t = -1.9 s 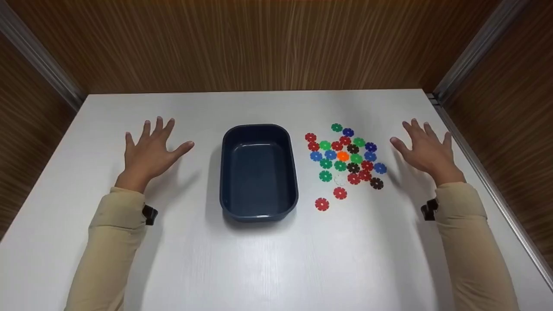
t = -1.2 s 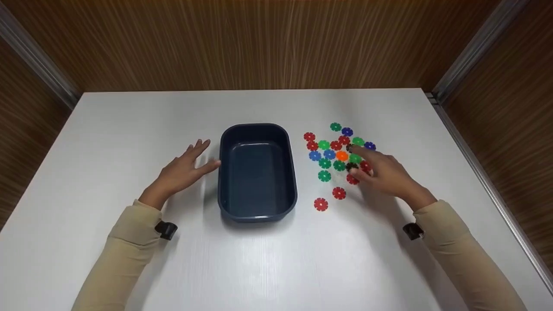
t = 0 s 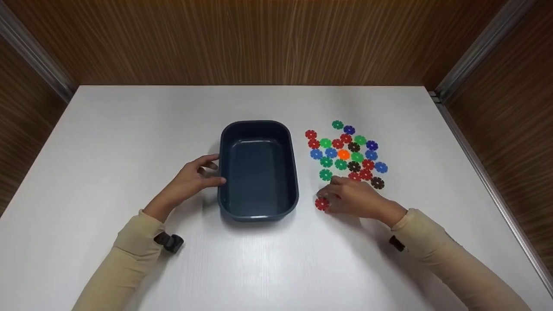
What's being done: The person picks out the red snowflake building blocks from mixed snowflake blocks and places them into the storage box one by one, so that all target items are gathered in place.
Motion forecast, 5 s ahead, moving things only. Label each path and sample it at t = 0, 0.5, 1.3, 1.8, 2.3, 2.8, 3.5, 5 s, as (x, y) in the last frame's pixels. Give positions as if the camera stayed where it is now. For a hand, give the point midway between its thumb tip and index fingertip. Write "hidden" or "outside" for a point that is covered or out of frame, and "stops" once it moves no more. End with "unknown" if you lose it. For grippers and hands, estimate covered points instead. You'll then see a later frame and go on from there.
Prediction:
red snowflake block: (321, 204) (322, 204) (307, 181) (283, 182) (272, 202) stops
right hand: (326, 204) (326, 204) (312, 182) (289, 182) (294, 183) (330, 183) (350, 193) (346, 191)

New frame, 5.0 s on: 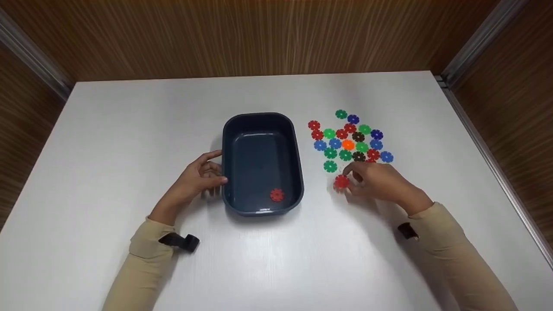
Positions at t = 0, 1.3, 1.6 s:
red snowflake block: (341, 181) (276, 168) (275, 176)
right hand: (351, 183) (290, 157) (310, 150)

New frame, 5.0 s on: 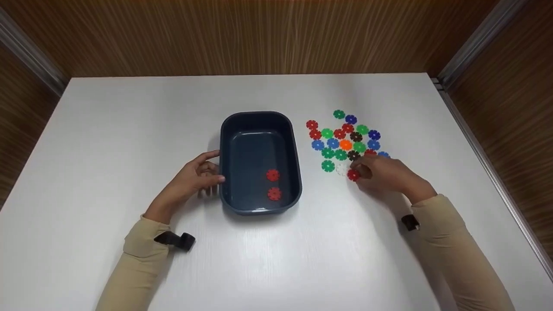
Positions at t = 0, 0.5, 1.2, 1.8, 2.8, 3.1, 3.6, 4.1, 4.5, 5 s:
red snowflake block: (353, 175) (352, 175) (365, 206) (365, 206) (366, 206) (366, 206) (366, 203) (360, 194) (340, 178) (301, 173)
right hand: (360, 175) (359, 176) (364, 184) (371, 204) (371, 206) (371, 206) (370, 204) (365, 195) (343, 180) (306, 172)

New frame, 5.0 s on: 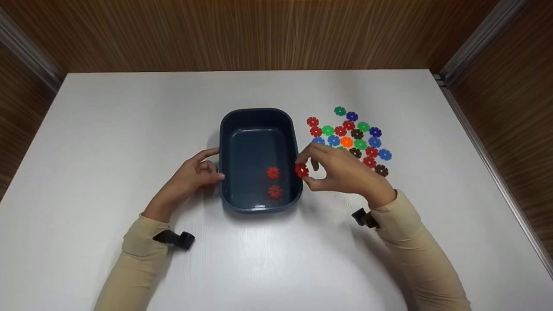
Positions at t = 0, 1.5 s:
red snowflake block: (302, 171) (255, 193)
right hand: (307, 170) (330, 147)

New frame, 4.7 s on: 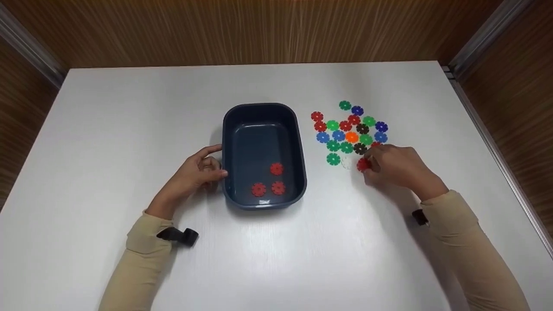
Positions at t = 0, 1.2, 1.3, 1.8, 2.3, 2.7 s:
red snowflake block: (364, 164) (279, 152) (273, 153) (265, 166) stops
right hand: (372, 164) (287, 153) (283, 154) (272, 158) (292, 146) (339, 136)

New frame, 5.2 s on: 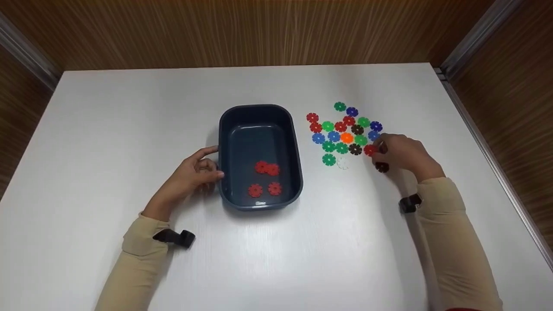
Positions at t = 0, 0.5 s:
red snowflake block: (370, 150) (353, 142)
right hand: (378, 152) (363, 144)

